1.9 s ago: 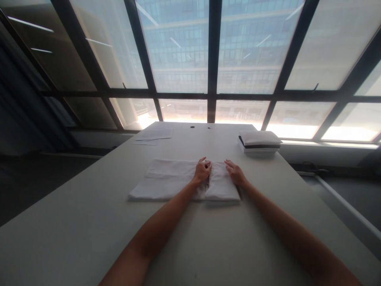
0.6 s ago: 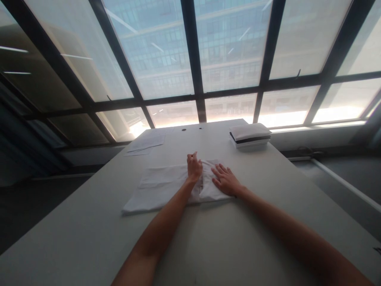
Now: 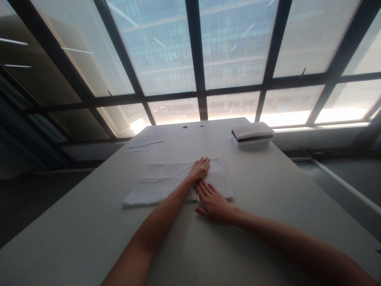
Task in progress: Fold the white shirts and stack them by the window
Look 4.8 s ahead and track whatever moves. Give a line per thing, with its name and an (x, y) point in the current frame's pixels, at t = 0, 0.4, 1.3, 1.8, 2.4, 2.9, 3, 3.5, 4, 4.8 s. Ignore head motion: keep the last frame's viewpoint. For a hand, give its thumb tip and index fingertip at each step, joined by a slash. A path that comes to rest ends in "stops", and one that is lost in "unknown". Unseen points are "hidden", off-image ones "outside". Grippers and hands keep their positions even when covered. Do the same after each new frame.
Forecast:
white shirt: (179, 182) (179, 182) (181, 182) (181, 182) (180, 181) (180, 181) (180, 181) (183, 182) (190, 182) (189, 183)
left hand: (209, 165)/(211, 160) (199, 173)/(200, 172) (208, 183)/(212, 172) (213, 187)/(213, 173) (210, 186)/(212, 173) (211, 185)/(212, 172) (210, 185)/(212, 172) (210, 185)/(206, 172) (190, 172)/(189, 165) (145, 183)/(140, 185)
right hand: (194, 211)/(195, 187) (211, 172)/(204, 169) (209, 156)/(207, 155) (219, 158)/(220, 153) (219, 196)/(223, 180) (208, 169)/(207, 162) (204, 168)/(204, 162) (212, 162)/(214, 157) (221, 160)/(223, 158) (218, 160)/(218, 154)

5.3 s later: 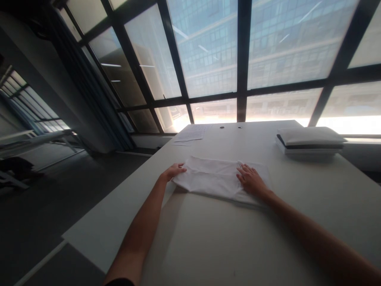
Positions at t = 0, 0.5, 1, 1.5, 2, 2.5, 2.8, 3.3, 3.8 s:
white shirt: (220, 180) (229, 179) (233, 181) (234, 181) (235, 181) (233, 181) stops
left hand: (190, 170)/(189, 167) (209, 169)/(212, 159) (226, 177)/(226, 173) (232, 176)/(229, 180) (235, 182)/(235, 170) (230, 196)/(232, 183) (230, 165)/(231, 160) (222, 167)/(220, 161) (226, 200)/(231, 182)

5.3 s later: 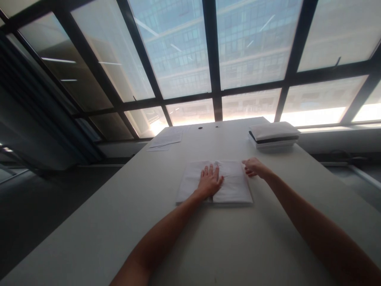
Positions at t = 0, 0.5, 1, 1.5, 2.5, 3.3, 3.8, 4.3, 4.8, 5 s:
white shirt: (215, 183) (217, 181) (215, 180) (219, 181) (210, 180) (206, 190) (206, 186) (206, 190) stops
left hand: (223, 177)/(217, 167) (217, 172)/(213, 165) (213, 175)/(214, 168) (215, 176)/(219, 169) (219, 210)/(224, 205) (193, 172)/(201, 175) (195, 180)/(198, 180) (203, 174)/(204, 168) (208, 181)/(212, 173) (219, 193)/(221, 181)
right hand: (239, 161)/(242, 166) (234, 172)/(238, 171) (232, 170)/(232, 168) (223, 160)/(225, 159) (210, 163)/(212, 163) (191, 176)/(193, 177) (206, 169)/(208, 163) (205, 176)/(203, 170) (225, 206)/(207, 201) (238, 194)/(219, 195)

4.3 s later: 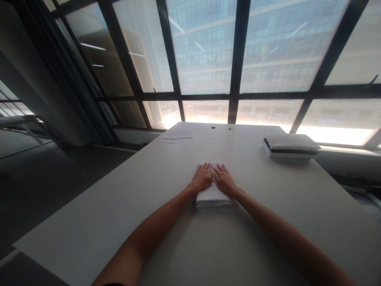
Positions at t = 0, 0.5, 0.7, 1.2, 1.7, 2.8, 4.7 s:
white shirt: (213, 187) (213, 186) (213, 188) (218, 185) (220, 188) (218, 188) (290, 134)
left hand: (212, 171)/(214, 165) (218, 178)/(222, 171) (227, 191)/(231, 180) (223, 188)/(227, 174) (208, 174)/(206, 167) (190, 177)/(192, 172) (274, 137)/(268, 136)
right hand: (215, 173)/(213, 167) (232, 205)/(215, 197) (246, 196)/(228, 193) (215, 176)/(218, 168) (236, 182)/(245, 175) (256, 194)/(249, 189) (310, 136)/(312, 133)

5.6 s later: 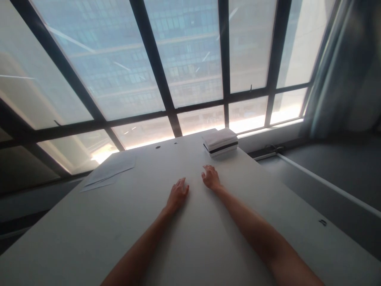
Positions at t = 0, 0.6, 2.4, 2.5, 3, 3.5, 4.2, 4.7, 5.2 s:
white shirt: (219, 137) (219, 137) (219, 137) (219, 136) (218, 138) (207, 150) (183, 171) stops
stack of folded white and black shirts: (221, 145) (221, 145) (221, 145) (222, 145) (221, 148) (211, 162) (187, 183) (188, 184) (191, 182)
left hand: (188, 185)/(187, 177) (191, 191)/(192, 183) (212, 157)/(208, 151) (213, 157)/(209, 152) (211, 160)/(208, 154) (198, 177)/(196, 170) (165, 201)/(169, 193) (162, 198)/(169, 193) (169, 187)/(166, 175)
right hand: (204, 172)/(203, 166) (203, 180)/(201, 175) unknown

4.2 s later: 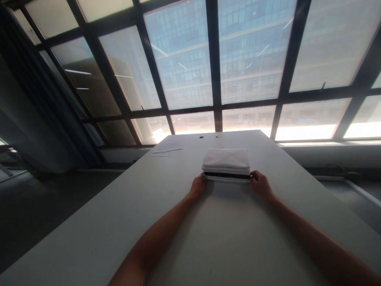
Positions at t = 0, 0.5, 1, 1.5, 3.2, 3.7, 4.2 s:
white shirt: (226, 159) (226, 159) (228, 159) (223, 151) (115, 205) (123, 198) (133, 195)
left hand: (204, 180)/(208, 175) (203, 176)/(208, 175) (212, 169)/(211, 158) (205, 145)/(204, 149) (117, 207)/(113, 200) (174, 182)/(177, 168) (152, 201)/(154, 191)

